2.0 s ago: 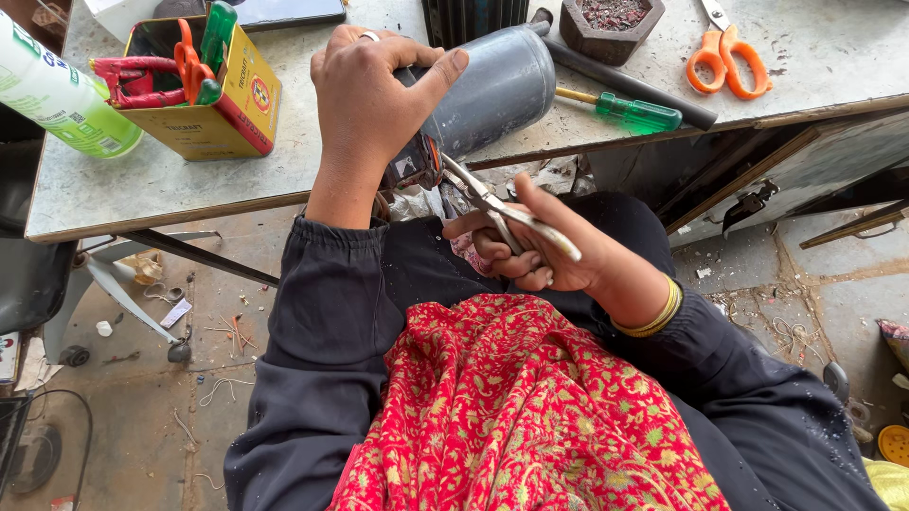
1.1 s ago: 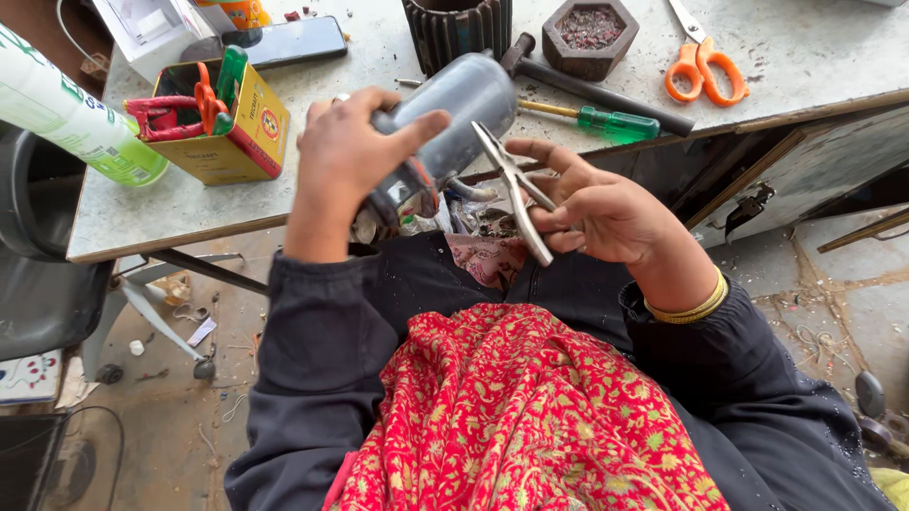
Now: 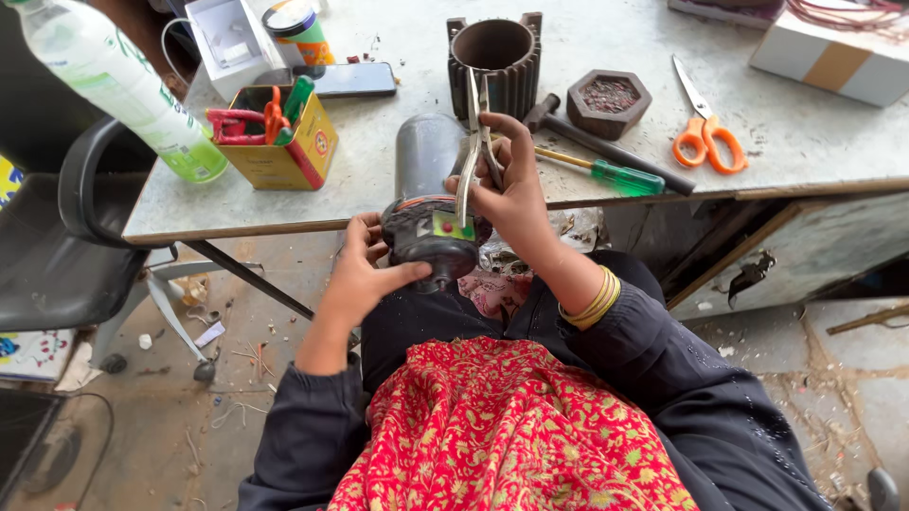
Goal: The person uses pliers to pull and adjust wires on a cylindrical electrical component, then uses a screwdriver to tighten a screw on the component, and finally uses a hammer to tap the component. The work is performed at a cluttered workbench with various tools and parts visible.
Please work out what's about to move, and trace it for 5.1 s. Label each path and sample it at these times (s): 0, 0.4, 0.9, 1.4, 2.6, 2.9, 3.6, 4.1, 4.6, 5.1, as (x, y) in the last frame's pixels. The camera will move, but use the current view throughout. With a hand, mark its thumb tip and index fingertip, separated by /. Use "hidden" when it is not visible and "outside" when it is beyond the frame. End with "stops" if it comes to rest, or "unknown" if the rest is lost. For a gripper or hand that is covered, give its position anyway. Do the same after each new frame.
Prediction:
gray cylindrical motor unit: (430, 199) (423, 181) (441, 193) (437, 195) (457, 181) (451, 175) (440, 204) (455, 210) (455, 205) (445, 195)
metal long-nose pliers: (476, 145) (536, 138) (563, 189) (588, 199) (548, 142) (556, 93) (442, 119) (489, 130) (464, 138) (477, 102)
left hand: (429, 267)/(386, 212) (509, 236)/(438, 189) (528, 258)/(475, 232) (528, 261)/(489, 220) (553, 167)/(555, 134) (537, 136)/(544, 138) (470, 129)/(446, 74) (494, 159)/(489, 63) (415, 157)/(525, 89) (474, 122)/(479, 72)
right hand: (454, 181)/(481, 116) (541, 149)/(528, 119) (565, 192)/(556, 170) (586, 216)/(561, 188) (554, 151)/(531, 142) (569, 81)/(579, 32) (475, 276)/(517, 180) (495, 304)/(537, 219) (494, 300)/(532, 204) (487, 286)/(518, 195)

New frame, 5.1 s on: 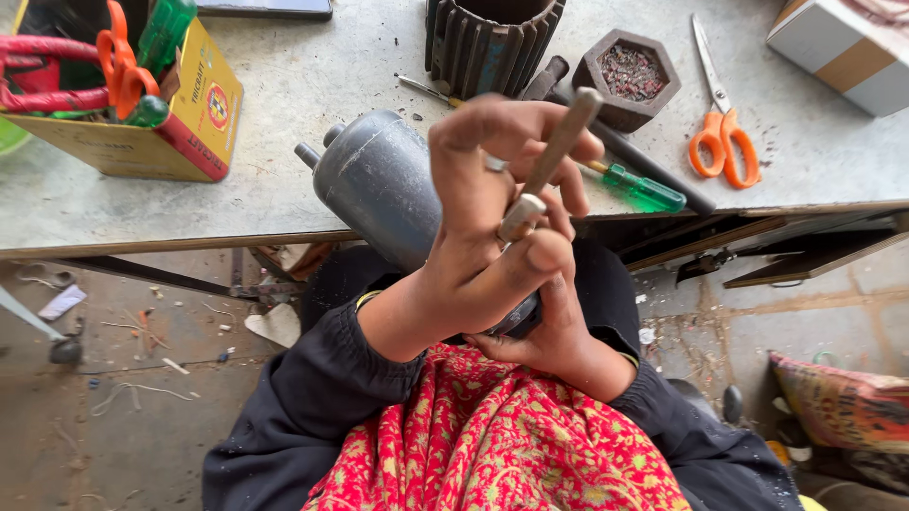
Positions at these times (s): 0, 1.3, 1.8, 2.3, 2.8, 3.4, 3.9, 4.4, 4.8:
gray cylindrical motor unit: (418, 216) (408, 216) (403, 218) (426, 229) (450, 220) (431, 192) (434, 207) (431, 255) (446, 255)
metal long-nose pliers: (537, 185) (486, 198) (558, 197) (529, 197) (544, 105) (590, 55) (592, 81) (552, 97) (527, 112)
long green-handled screwdriver: (547, 146) (547, 146) (547, 146) (547, 146) (547, 146) (547, 146) (574, 172) (644, 294) (647, 329)
left hand: (548, 250)/(532, 107) (487, 207)/(529, 163) (536, 285)/(590, 51) (459, 209)/(564, 101) (488, 35)/(568, 7) (593, 79)/(643, 18) (617, 126)/(662, 37) (536, 94)/(610, 33) (483, 36)/(529, 84)
right hand: (472, 336)/(522, 231) (466, 334)/(514, 231) (465, 336)/(513, 229) (468, 333)/(516, 229) (475, 318)/(529, 195) (476, 303)/(516, 168) (605, 200)/(609, 160) (730, 398)/(702, 352) (755, 414)/(716, 386)

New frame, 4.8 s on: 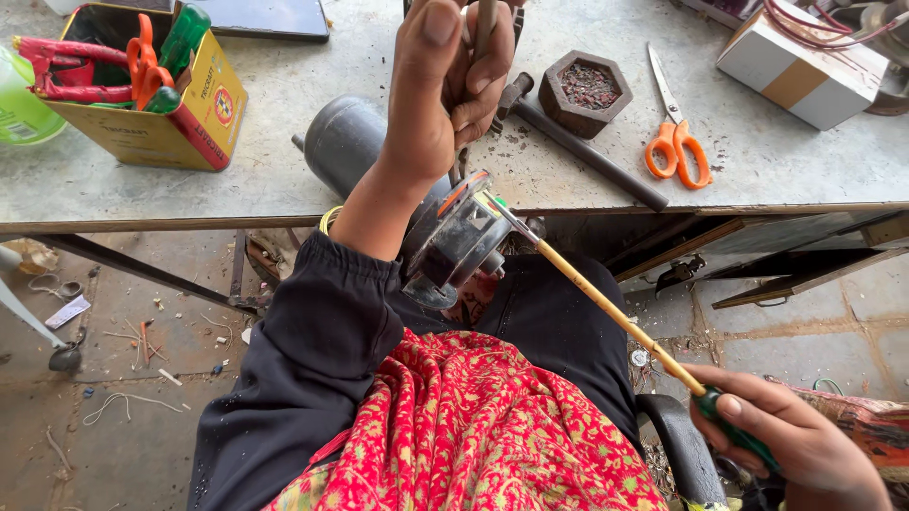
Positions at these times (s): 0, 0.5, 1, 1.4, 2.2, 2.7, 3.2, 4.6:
gray cylindrical motor unit: (415, 202) (414, 195) (428, 197) (438, 189) (403, 163) (429, 197) (419, 209) (379, 149)
metal long-nose pliers: (472, 85) (483, 84) (480, 107) (437, 91) (381, 52) (434, 95) (400, 131) (296, 52)
long green-handled screwdriver: (619, 318) (619, 319) (628, 345) (621, 321) (581, 292) (566, 242) (507, 165) (482, 44)
left hand: (429, 21)/(477, 71) (441, 19)/(527, 22) (432, 28)/(501, 58) outside/(439, 42) outside outside (353, 24)/(390, 13) outside
right hand: (722, 394)/(688, 372) (728, 389)/(672, 378) (730, 411)/(678, 403) (711, 391)/(655, 372) (660, 369)/(610, 339) (570, 328)/(565, 309) (474, 305)/(507, 248) (443, 159)/(485, 130)

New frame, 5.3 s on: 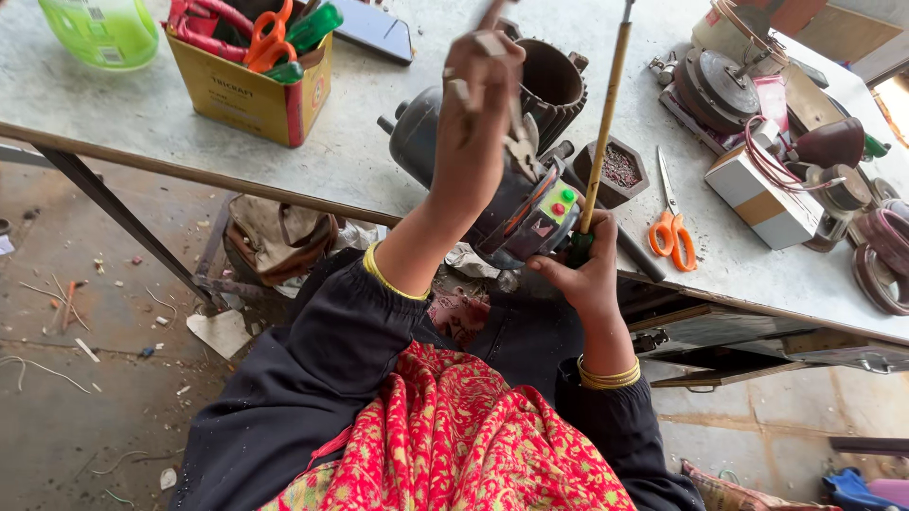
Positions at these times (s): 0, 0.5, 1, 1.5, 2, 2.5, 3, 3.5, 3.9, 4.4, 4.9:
gray cylindrical motor unit: (494, 187) (498, 186) (502, 189) (502, 185) (514, 178) (508, 177) (513, 174) (512, 171) (517, 170) (516, 170) (526, 170)
metal long-nose pliers: (504, 114) (525, 133) (511, 135) (517, 148) (537, 162) (510, 160) (532, 170) (518, 167) (517, 173) (520, 163) (547, 161)
left hand: (504, 73)/outside (565, 121)/(578, 89) (544, 109)/(552, 73) (551, 118)/(547, 71) (574, 134)/(579, 107) (541, 128)/(538, 90) (561, 142)/(559, 102) (533, 135)/(536, 125) (538, 146)/(537, 121) (544, 133)/(540, 107) (583, 133)/(581, 118)

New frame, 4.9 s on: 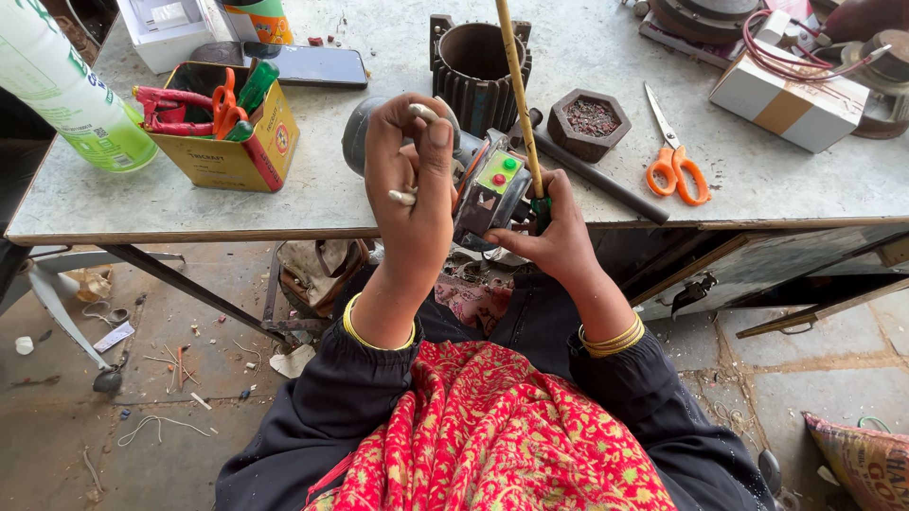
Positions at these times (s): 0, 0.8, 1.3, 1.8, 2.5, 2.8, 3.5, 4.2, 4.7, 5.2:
gray cylindrical motor unit: (457, 170) (451, 171) (450, 166) (453, 164) (447, 167) (443, 175) (399, 188) (417, 190) stops
metal long-nose pliers: (423, 165) (408, 141) (406, 126) (411, 118) (393, 129) (385, 135) (356, 122) (368, 134) (373, 139) (375, 139)
long green-handled screwdriver: (520, 97) (502, 93) (505, 90) (506, 90) (502, 96) (482, 99) (556, 285) (563, 292) (563, 290) (570, 287)
left hand: (441, 130)/(441, 118) (371, 99)/(411, 99) (351, 75)/(421, 82) (290, 114)/(411, 66) (301, 92)/(367, 50) (279, 91)/(362, 59) (251, 93)/(343, 69) (261, 95)/(355, 77) stops
right hand: (487, 236)/(525, 187) (474, 235)/(519, 186) (465, 232)/(519, 167) (466, 229)/(518, 170) (462, 231)/(515, 184) (482, 227)/(507, 193) (624, 370)/(592, 348) (638, 365)/(597, 354) (640, 364)/(604, 347) (647, 362)/(615, 341)

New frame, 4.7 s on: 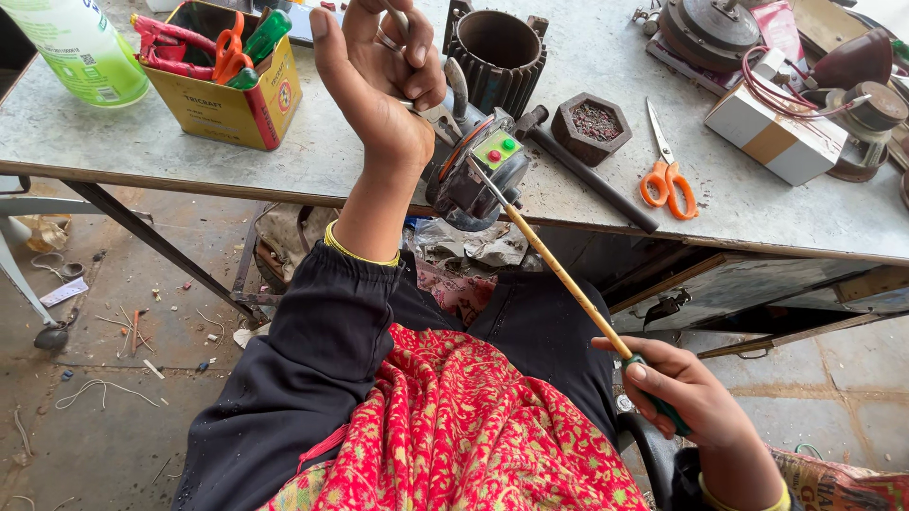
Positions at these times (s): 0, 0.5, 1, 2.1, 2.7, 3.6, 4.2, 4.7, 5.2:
gray cylindrical motor unit: (454, 153) (453, 154) (452, 151) (453, 142) (434, 144) (435, 142) (444, 143) (435, 144) (442, 136)
metal long-nose pliers: (419, 92) (421, 93) (420, 91) (403, 74) (409, 66) (422, 68) (428, 68) (420, 69) (429, 70)
long green-handled screwdriver: (568, 284) (575, 282) (586, 271) (594, 254) (599, 261) (585, 260) (590, 255) (583, 270) (585, 242)
left hand: (311, 23)/(411, 29) (312, 26)/(408, 27) (314, 22)/(408, 25) (304, 4)/(391, 24) outside/(405, 3) outside/(420, 15) outside/(410, 29) outside/(406, 27) outside/(420, 34)
right hand: (636, 364)/(600, 344) (642, 364)/(611, 340) (659, 361)/(632, 331) (664, 366)/(669, 288) (670, 344)/(652, 316) (636, 354)/(635, 288) (647, 349)/(637, 270) (648, 356)/(620, 322) (663, 348)/(656, 271)

